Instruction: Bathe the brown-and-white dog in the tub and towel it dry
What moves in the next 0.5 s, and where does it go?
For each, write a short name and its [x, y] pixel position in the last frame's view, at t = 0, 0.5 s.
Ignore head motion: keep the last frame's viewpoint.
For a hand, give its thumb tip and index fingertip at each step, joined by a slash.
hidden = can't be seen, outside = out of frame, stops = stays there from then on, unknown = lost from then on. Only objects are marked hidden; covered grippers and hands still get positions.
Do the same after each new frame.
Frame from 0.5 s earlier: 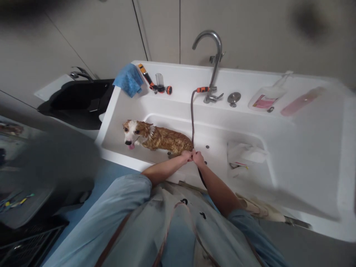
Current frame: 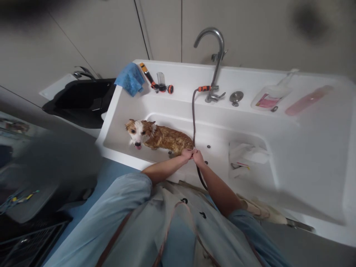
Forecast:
right hand: [194, 147]/[191, 152] [202, 142]/[193, 144]

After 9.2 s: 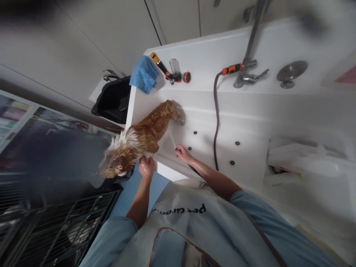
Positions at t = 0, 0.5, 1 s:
right hand: [176, 153]/[174, 150] [173, 163]/[170, 161] [173, 162]/[171, 160]

